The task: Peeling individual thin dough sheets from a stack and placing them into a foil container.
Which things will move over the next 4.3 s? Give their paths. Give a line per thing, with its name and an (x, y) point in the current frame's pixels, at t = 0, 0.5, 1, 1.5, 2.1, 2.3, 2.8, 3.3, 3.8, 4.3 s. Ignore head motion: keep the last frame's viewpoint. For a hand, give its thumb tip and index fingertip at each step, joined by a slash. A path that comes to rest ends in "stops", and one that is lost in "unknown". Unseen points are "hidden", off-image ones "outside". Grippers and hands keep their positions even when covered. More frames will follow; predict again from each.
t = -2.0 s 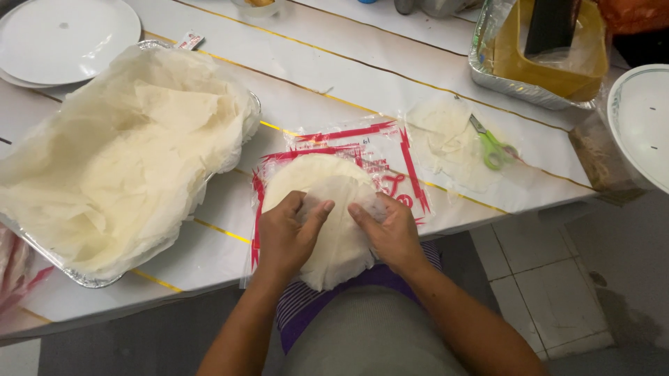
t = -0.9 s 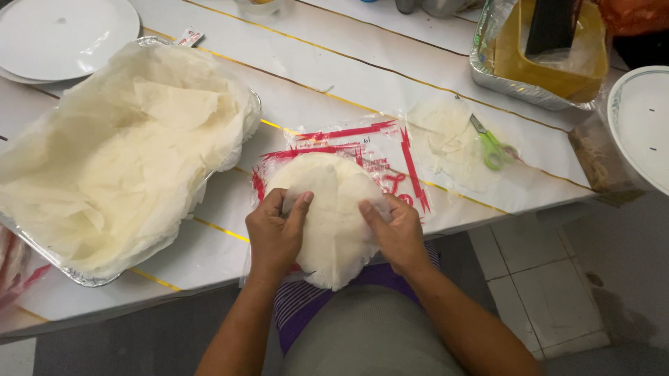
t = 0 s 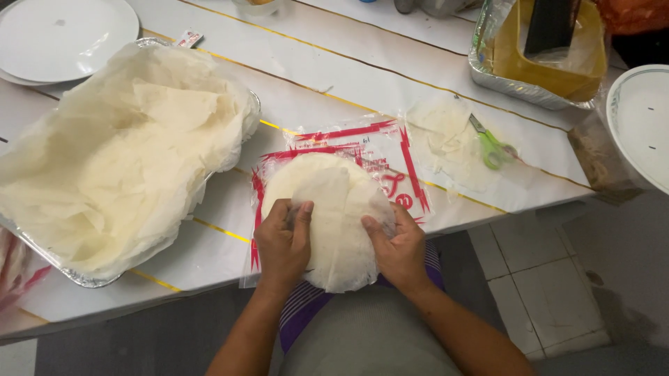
thin round dough sheet: (331, 236) (329, 236) (327, 236) (324, 234) (322, 233) (322, 231) (338, 245) (333, 214) (334, 209) (336, 214)
thin dough sheet with dark speck: (350, 230) (350, 230) (349, 230) (348, 228) (347, 226) (347, 227) (361, 230) (361, 192) (377, 189) (395, 201)
left hand: (307, 202)/(305, 213) (297, 199)/(293, 211) (292, 195)/(289, 208) (285, 192)/(286, 201) (281, 188)/(282, 197) (292, 185)/(287, 193) (356, 203)/(351, 195) (307, 201)/(279, 172) (323, 184)/(307, 171) (344, 178)/(337, 177)
right hand: (362, 215)/(369, 207) (363, 216)/(370, 208) (363, 215)/(370, 208) (365, 215)/(371, 208) (364, 215)/(371, 208) (368, 219)/(381, 197) (342, 219)/(344, 151) (381, 179)/(396, 171) (397, 187)/(418, 188) (406, 227)/(425, 185)

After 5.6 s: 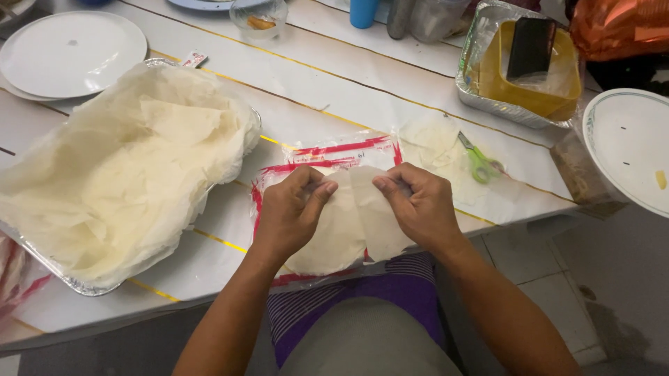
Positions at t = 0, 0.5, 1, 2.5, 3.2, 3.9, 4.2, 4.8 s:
thin round dough sheet: (328, 226) (329, 226) (326, 227) (343, 245) (335, 240) (344, 249) (341, 253) (333, 255)
thin dough sheet with dark speck: (380, 213) (385, 214) (383, 215) (368, 213) (365, 224) (369, 240) (365, 243) (362, 236)
left hand: (331, 185)/(327, 186) (326, 183)/(322, 187) (322, 183)/(317, 186) (347, 207)/(342, 206) (327, 200)/(324, 201) (345, 217)/(336, 196) (350, 216)/(343, 211) (339, 213)/(335, 212)
right hand: (379, 176)/(381, 188) (393, 172)/(393, 187) (387, 177)/(388, 188) (363, 213)/(370, 211) (372, 200)/(372, 207) (367, 207)/(361, 210) (360, 209)/(356, 212) (361, 205)/(360, 209)

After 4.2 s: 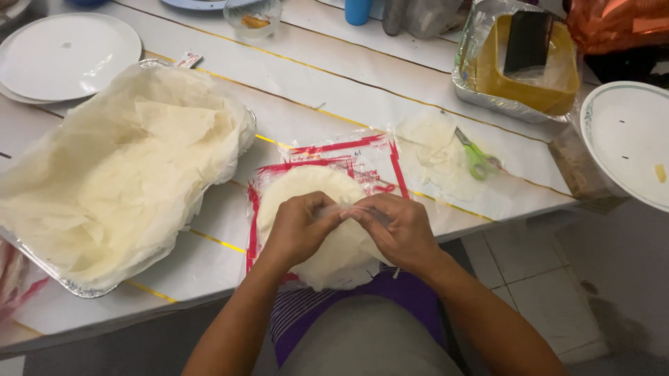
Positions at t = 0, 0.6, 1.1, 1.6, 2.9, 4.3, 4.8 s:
thin round dough sheet: (337, 251) (329, 253) (329, 251) (327, 250) (325, 254) (322, 253) (316, 237)
thin dough sheet with dark speck: (361, 240) (358, 234) (357, 232) (357, 222) (349, 234) (344, 229) (343, 214)
left hand: (345, 214)/(338, 209) (334, 210)/(331, 210) (331, 207)/(333, 206) (329, 204)/(332, 202) (335, 222)/(328, 208) (316, 212)/(320, 212) (312, 201)/(314, 202)
right hand: (354, 207)/(351, 210) (356, 203)/(355, 206) (359, 197)/(359, 202) (354, 207)/(361, 195) (345, 214)/(344, 215) (347, 208)/(348, 213) (349, 202)/(349, 208)

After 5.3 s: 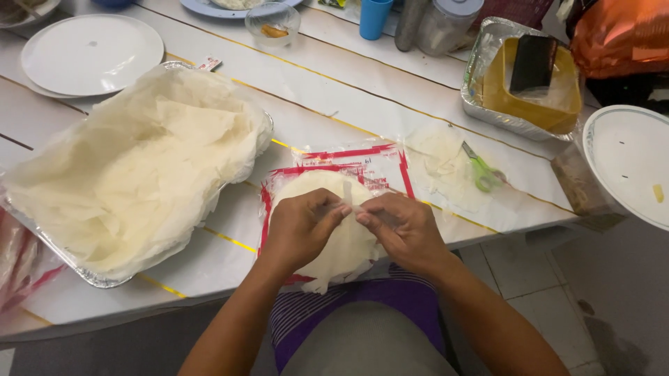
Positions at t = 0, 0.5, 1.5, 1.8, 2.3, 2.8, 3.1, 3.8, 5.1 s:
thin dough sheet with dark speck: (360, 230) (363, 224) (356, 220) (363, 234) (365, 223) (366, 218) (365, 218) (361, 222) (361, 223)
left hand: (346, 210)/(341, 203) (338, 205)/(338, 207) (322, 200)/(321, 201) (344, 214)/(331, 199) (347, 211)/(340, 208) (336, 205)/(333, 210) (332, 207)/(327, 214) (338, 207)/(328, 208) (317, 195)/(319, 204)
right hand: (359, 212)/(357, 212) (356, 205)/(356, 208) (359, 205)/(359, 212) (356, 213)/(357, 213) (359, 208)/(362, 208) (369, 200)/(369, 212) (368, 199)/(370, 212) (363, 204)/(364, 214) (370, 208)/(371, 218)

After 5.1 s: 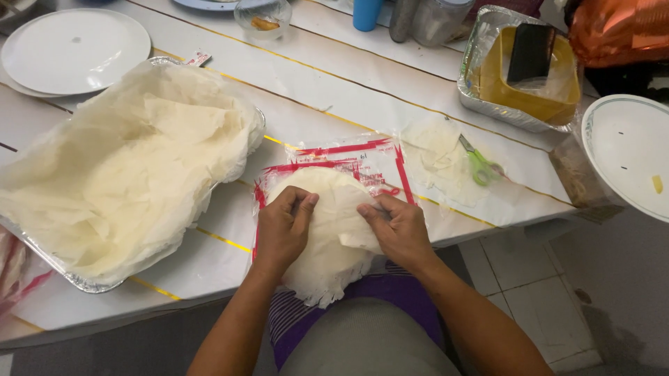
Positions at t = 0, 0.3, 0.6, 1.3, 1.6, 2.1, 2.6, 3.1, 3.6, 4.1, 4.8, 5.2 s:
thin round dough sheet: (322, 249) (320, 247) (320, 246) (318, 243) (316, 241) (308, 242) (303, 254) (253, 278) (208, 289) (113, 315) (60, 153) (69, 130)
thin dough sheet with dark speck: (356, 221) (359, 218) (362, 214) (368, 211) (375, 207) (374, 209) (377, 211) (378, 212) stops
left hand: (311, 194)/(313, 203) (306, 194)/(308, 203) (301, 191)/(304, 200) (296, 191)/(299, 199) (290, 190)/(292, 199) (286, 192)/(286, 196) (293, 218)/(292, 211) (255, 269)/(255, 268) (200, 324)/(196, 322) (71, 342)/(73, 339) (31, 107)/(27, 110) (43, 80)/(37, 88)
right hand: (365, 206)/(366, 215) (371, 206)/(373, 215) (375, 201)/(378, 211) (382, 200)/(384, 210) (392, 198)/(392, 208) (387, 200)/(386, 208) (386, 198)/(384, 204) (386, 187)/(380, 189) (388, 191)/(382, 196) (387, 191)/(382, 198) (386, 187)/(383, 200) (389, 191)/(388, 201)

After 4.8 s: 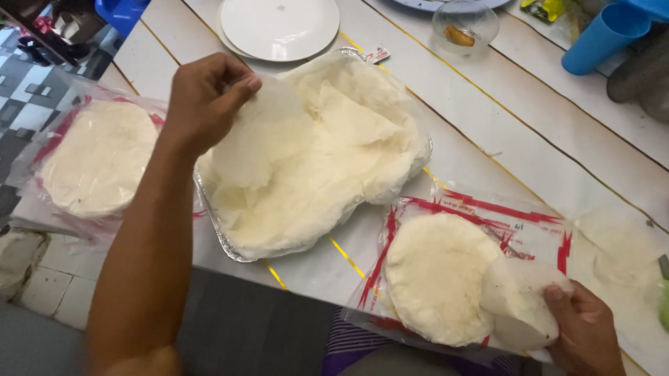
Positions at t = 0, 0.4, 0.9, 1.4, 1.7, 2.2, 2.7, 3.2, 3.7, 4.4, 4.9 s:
thin round dough sheet: (261, 131) (275, 111) (264, 118) (269, 135) (257, 120) (256, 114) (277, 116) (270, 129) (270, 124) (274, 128) (279, 127)
left hand: (258, 83)/(253, 85) (276, 60)/(269, 66) (258, 70)/(254, 76) (262, 94)/(259, 102) (237, 79)/(233, 88) (229, 71)/(221, 80) (281, 54)/(265, 68) (253, 84)/(243, 88) (255, 79)/(237, 80) (257, 109)/(254, 97) (258, 112)/(258, 86)

